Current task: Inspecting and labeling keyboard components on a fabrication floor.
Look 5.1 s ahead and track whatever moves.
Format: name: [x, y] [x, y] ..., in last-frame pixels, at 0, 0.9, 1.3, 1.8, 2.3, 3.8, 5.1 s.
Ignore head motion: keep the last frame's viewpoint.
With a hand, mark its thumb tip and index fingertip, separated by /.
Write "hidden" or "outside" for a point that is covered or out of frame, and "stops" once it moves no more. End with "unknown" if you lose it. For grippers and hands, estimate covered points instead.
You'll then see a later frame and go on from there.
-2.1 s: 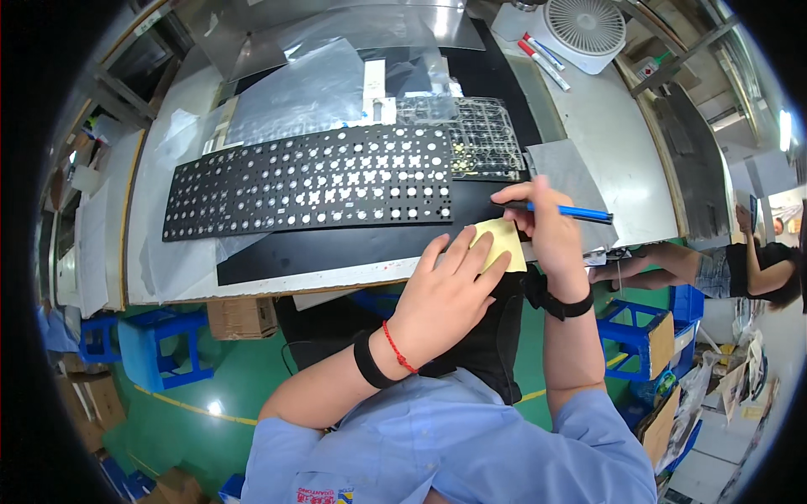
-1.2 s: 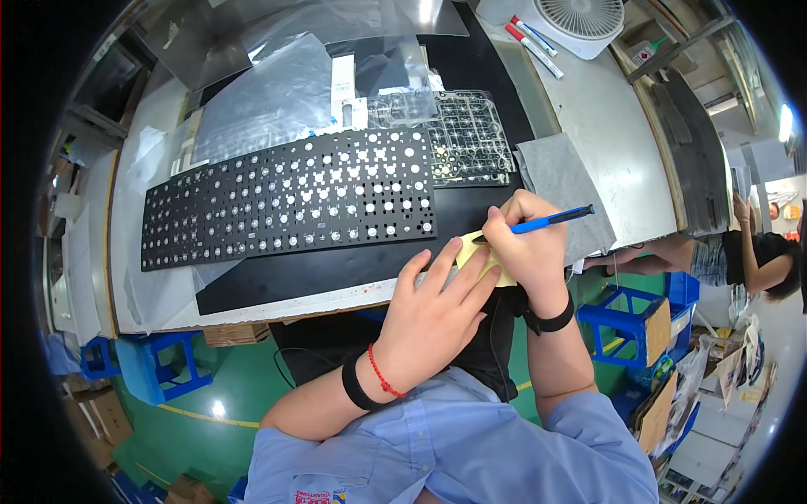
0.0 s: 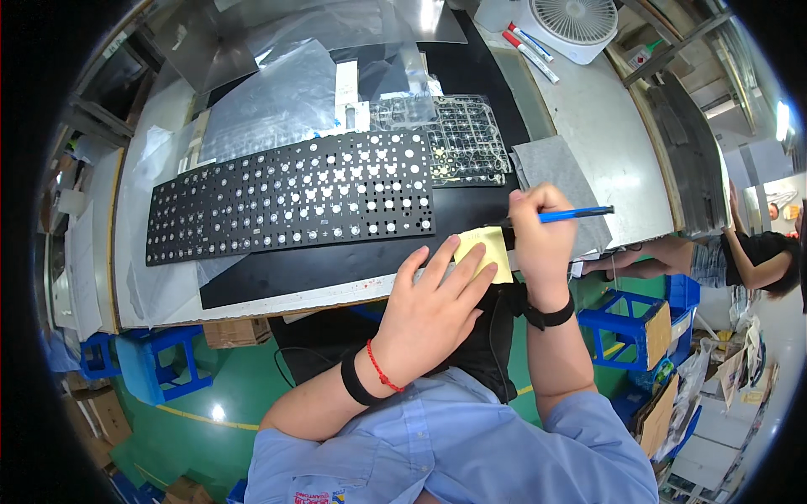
blue pen: [555, 217] [527, 218] stops
right hand: [513, 195]/[522, 220] [477, 197]/[494, 223] [471, 212]/[495, 231] stops

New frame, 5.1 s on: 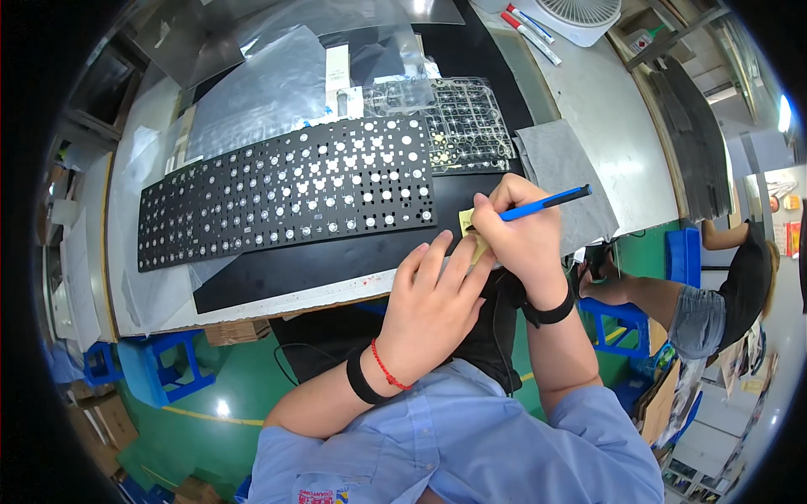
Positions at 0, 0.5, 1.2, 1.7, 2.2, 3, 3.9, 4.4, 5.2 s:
right hand: [476, 203]/[503, 221] [476, 206]/[503, 224] [480, 203]/[506, 222] [481, 203]/[506, 222] [481, 202]/[507, 222] [494, 198]/[515, 218] [479, 203]/[505, 222] stops

